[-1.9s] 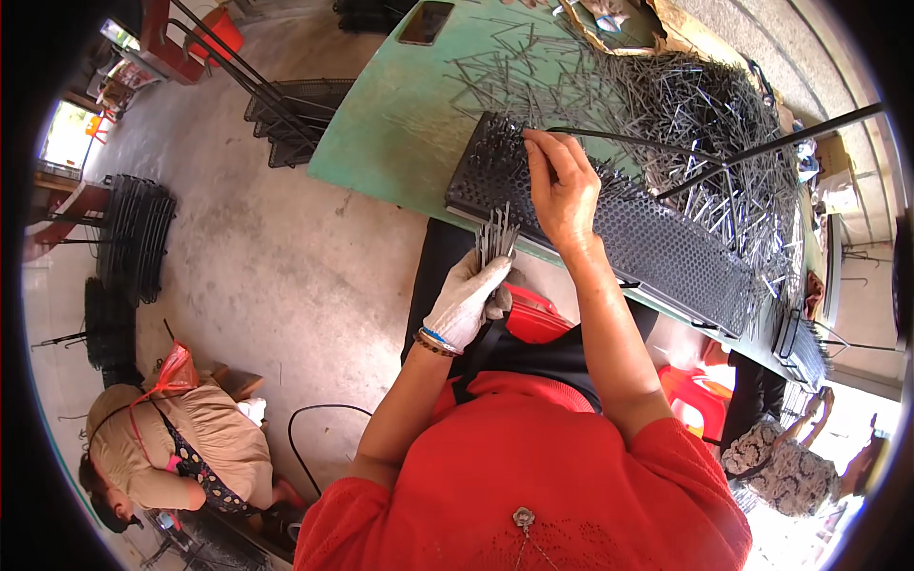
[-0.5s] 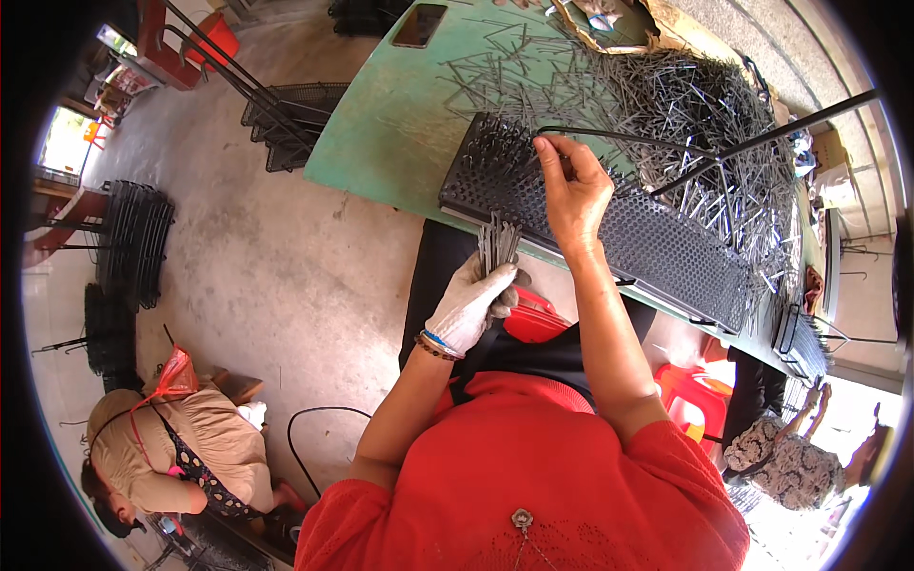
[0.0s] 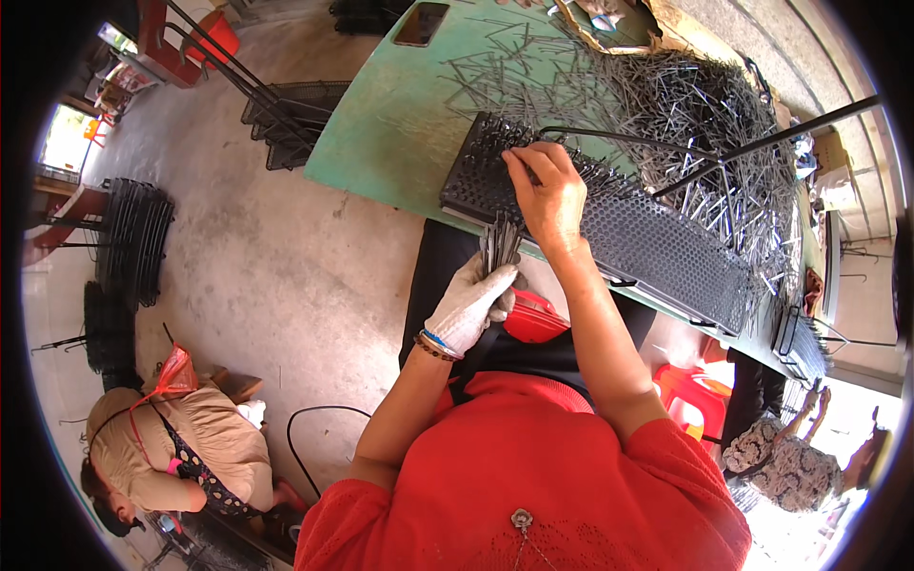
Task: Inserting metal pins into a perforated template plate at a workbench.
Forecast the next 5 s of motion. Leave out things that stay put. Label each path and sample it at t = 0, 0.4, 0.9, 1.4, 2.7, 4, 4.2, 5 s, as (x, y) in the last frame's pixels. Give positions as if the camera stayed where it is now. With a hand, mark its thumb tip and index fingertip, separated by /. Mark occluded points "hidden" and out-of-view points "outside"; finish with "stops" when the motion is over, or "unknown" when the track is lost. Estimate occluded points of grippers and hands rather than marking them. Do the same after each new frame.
bundle of metal pins: (500, 250) (501, 250) (507, 247) (507, 250) (508, 250) (495, 240) (487, 241) (480, 245)
small bunch of metal pins: hidden hidden (529, 213) (542, 168) hidden hidden hidden hidden
left hand: (509, 267)/(514, 260) (512, 267)/(516, 258) (517, 264)/(522, 257) (515, 269)/(520, 263) (518, 268)/(523, 263) (503, 253)/(513, 244) (498, 252)/(507, 248) (496, 258)/(503, 249)
right hand: (513, 154)/(521, 148) (495, 203)/(503, 197) (535, 167)/(537, 175) (550, 138)/(556, 136) (525, 166)/(531, 152) (509, 206)/(514, 200) (519, 186)/(521, 187) (474, 152)/(478, 142)

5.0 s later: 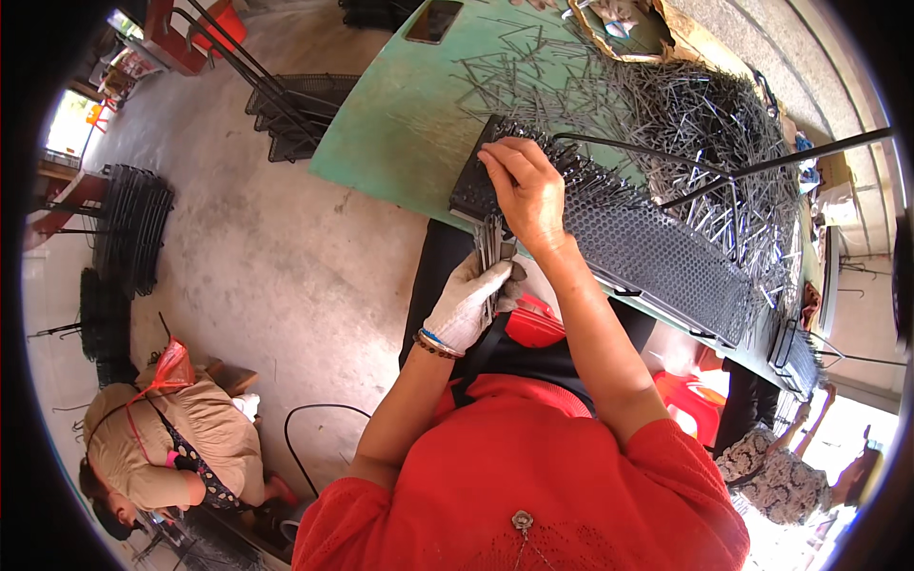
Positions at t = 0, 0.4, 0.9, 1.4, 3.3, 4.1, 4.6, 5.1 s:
metal pin: hidden hidden (514, 208) (502, 159) hidden hidden hidden hidden
right hand: (488, 157)/(492, 147) (494, 166)/(499, 156) (518, 172)/(519, 167) (508, 138)/(514, 130) (529, 146)/(532, 136) (509, 175)/(512, 164) (508, 176)/(510, 166) (516, 195)/(522, 186)

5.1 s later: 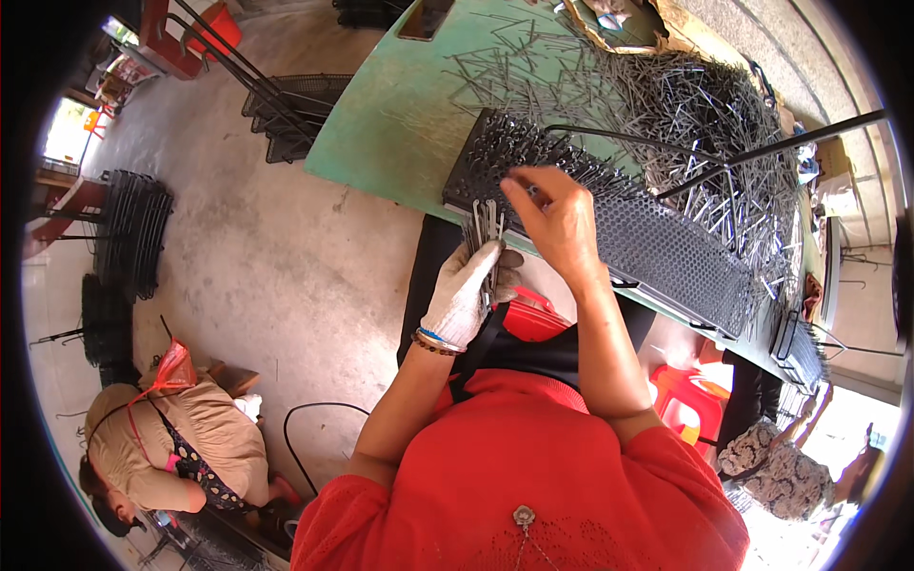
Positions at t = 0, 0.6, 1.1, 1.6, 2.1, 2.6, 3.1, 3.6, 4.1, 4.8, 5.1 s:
bundle of metal pins: (486, 236) (488, 235) (492, 238) (494, 238) (489, 234) (493, 237) (497, 238) (495, 236) (493, 232) (464, 231) (468, 231)
metal pin: hidden hidden hidden hidden hidden hidden hidden hidden (507, 230) (488, 156) hidden
left hand: (494, 246)/(502, 244) (500, 245)/(507, 242) (496, 249)/(506, 245) (503, 250)/(509, 248) (492, 246)/(506, 242) (503, 250)/(510, 246) (499, 248)/(510, 245) (497, 248)/(510, 243) (498, 244)/(512, 240) (473, 242)/(485, 237) (476, 243)/(488, 238)
right hand: (510, 186)/(516, 177) (542, 138)/(545, 132) (511, 146)/(516, 140) (496, 166)/(498, 154) (508, 192)/(515, 178) (541, 142)/(547, 131) (513, 168)/(517, 157) (517, 173)/(523, 157) (508, 210)/(511, 202) (496, 138)/(502, 129) (490, 146)/(498, 131)

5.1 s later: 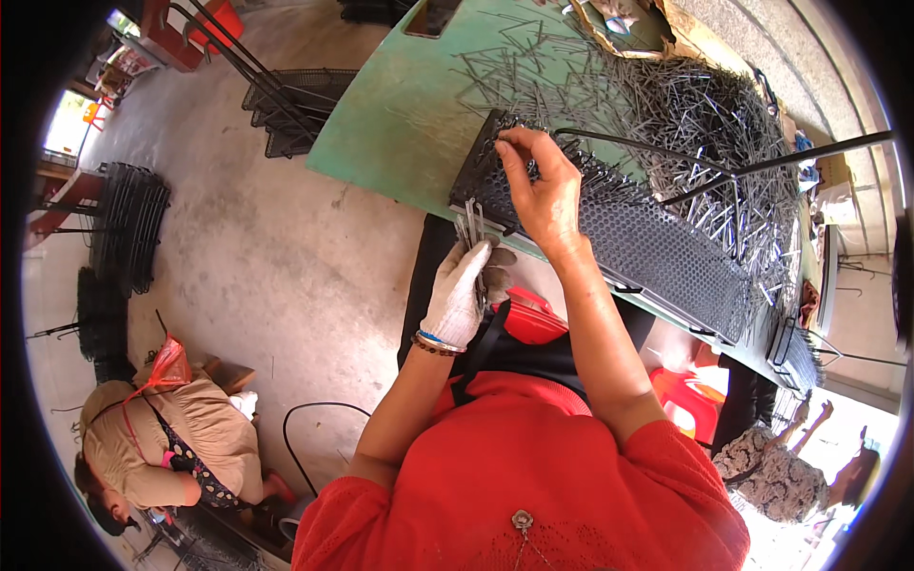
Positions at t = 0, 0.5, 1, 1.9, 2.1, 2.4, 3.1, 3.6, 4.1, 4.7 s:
bundle of metal pins: (473, 234) (478, 236) (483, 240) (481, 240) (488, 241) stops
metal pin: hidden hidden hidden hidden hidden (500, 231) (502, 229) (515, 228) (529, 174) hidden
left hand: (481, 246)/(493, 241) (486, 248)/(497, 244) (494, 249)/(504, 245) (492, 250)/(504, 245) (496, 251)/(507, 246) (496, 254)/(505, 251) (497, 252)/(510, 248) stops
right hand: (499, 149)/(507, 134) (486, 161)/(486, 145) (487, 164)/(486, 150) (529, 158)/(534, 143) (514, 147)/(520, 131) (503, 154)/(507, 139) (504, 169)/(507, 154) (524, 194)/(525, 190) (537, 153)/(543, 143) (524, 163)/(529, 154)

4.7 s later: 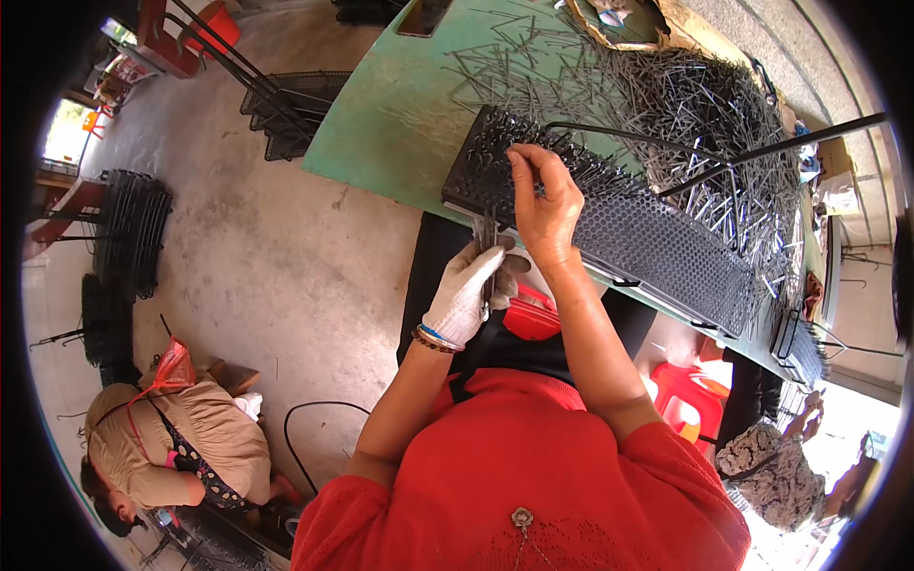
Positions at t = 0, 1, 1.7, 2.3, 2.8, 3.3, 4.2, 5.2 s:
metal pin: hidden hidden hidden (526, 197) (511, 168) hidden hidden hidden
right hand: (515, 157)/(519, 148) (513, 176)/(499, 156) (508, 190)/(508, 178) (549, 159)/(553, 147) (522, 151)/(534, 136) (513, 160)/(521, 149) (508, 182)/(513, 170) (483, 141)/(488, 127)

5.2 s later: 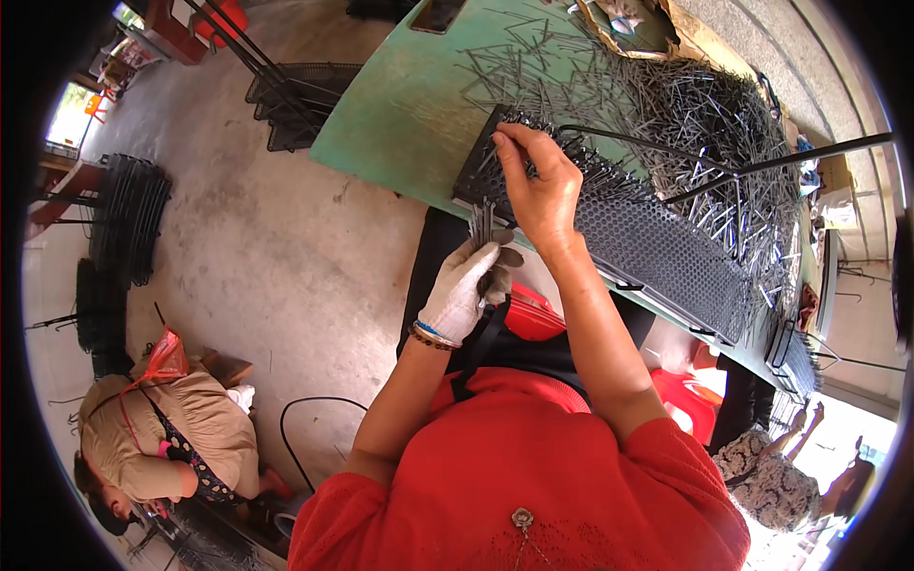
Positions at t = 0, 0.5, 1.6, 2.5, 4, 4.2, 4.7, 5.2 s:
left hand: (492, 246)/(506, 238) (499, 245)/(516, 242) (491, 241)/(513, 235) (500, 245)/(517, 241) (504, 252)/(520, 253) (504, 251)/(519, 252) (503, 251)/(520, 253) (509, 261)/(523, 259)
right hand: (499, 139)/(505, 125) (496, 135)/(501, 124) (511, 186)/(513, 170) (497, 158)/(496, 144) (501, 174)/(499, 159) (497, 177)/(497, 166) (504, 187)/(510, 175) (497, 197)/(501, 204)

